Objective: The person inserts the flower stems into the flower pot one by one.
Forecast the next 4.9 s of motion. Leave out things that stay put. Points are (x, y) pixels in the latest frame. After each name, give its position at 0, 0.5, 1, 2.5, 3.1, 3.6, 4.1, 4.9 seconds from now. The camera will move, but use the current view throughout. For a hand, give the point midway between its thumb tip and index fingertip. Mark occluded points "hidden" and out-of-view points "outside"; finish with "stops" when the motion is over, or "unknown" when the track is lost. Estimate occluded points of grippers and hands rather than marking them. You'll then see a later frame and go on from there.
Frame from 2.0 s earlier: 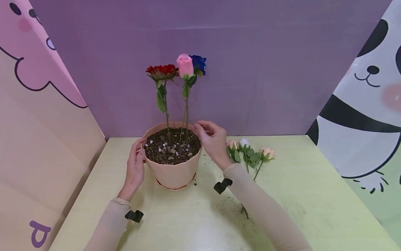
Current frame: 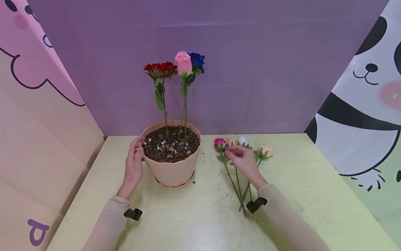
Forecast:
magenta rose: (229, 172) (229, 172) (229, 173) (227, 169) (226, 164) (226, 149) (229, 136) (233, 111)
right hand: (232, 150) (234, 159) (234, 165) (231, 163) (231, 156) (233, 147) (236, 138) (237, 117)

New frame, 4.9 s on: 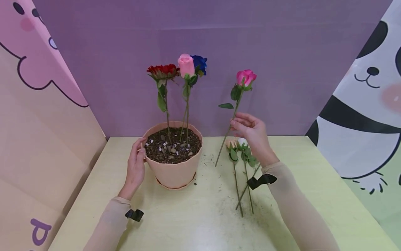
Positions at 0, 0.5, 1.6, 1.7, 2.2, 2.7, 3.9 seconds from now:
magenta rose: (235, 113) (234, 99) (210, 91) (206, 94) (187, 106) (185, 108) (178, 108)
right hand: (239, 119) (235, 108) (211, 106) (207, 109) (193, 118) (189, 120) (190, 121)

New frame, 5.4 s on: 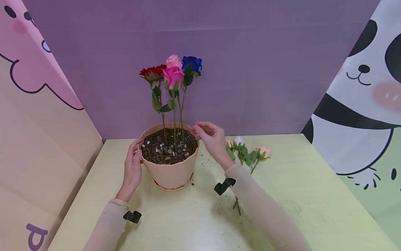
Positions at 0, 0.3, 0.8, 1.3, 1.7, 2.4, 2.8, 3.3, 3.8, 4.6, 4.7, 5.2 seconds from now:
white rose: (241, 162) (241, 162) (241, 162) (241, 162) (241, 162) (241, 162) (240, 174) (240, 174) (237, 172) (241, 160) (242, 158) (242, 155)
right hand: (203, 126) (208, 128) (218, 136) (229, 143) (241, 149) (249, 162) (248, 165) (247, 167) (247, 165) (250, 153) (250, 151) (250, 145)

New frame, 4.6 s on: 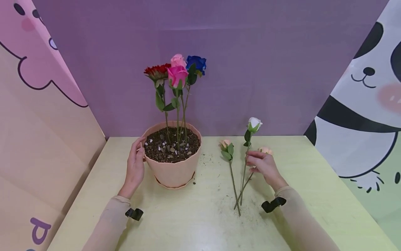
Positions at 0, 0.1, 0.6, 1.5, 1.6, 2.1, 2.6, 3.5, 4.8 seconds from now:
white rose: (246, 157) (247, 155) (248, 148) (247, 125) (245, 119) (235, 102) (234, 89) (216, 85) (188, 102)
right hand: (252, 153) (252, 152) (252, 145) (249, 127) (247, 123) (238, 109) (236, 98) (217, 97) (197, 114)

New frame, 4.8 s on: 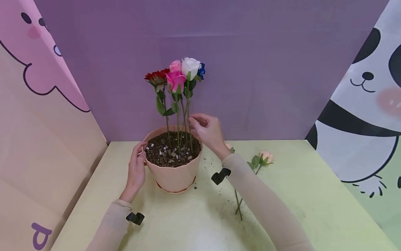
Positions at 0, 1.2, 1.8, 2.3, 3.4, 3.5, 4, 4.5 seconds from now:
right hand: (197, 119) (205, 119) (210, 123) (213, 128) (228, 144) (231, 146) (243, 153) (255, 162)

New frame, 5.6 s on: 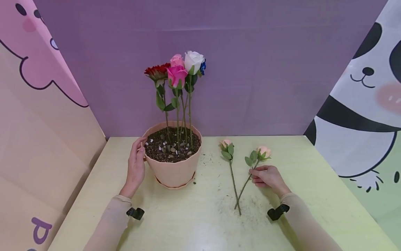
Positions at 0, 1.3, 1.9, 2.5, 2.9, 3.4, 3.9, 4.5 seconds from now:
peach rose: (251, 174) (254, 165) (252, 153) (250, 144) (249, 134) (247, 123) (245, 110) (232, 98)
right hand: (257, 169) (261, 157) (258, 149) (258, 140) (255, 133) (251, 123) (247, 115) (233, 106)

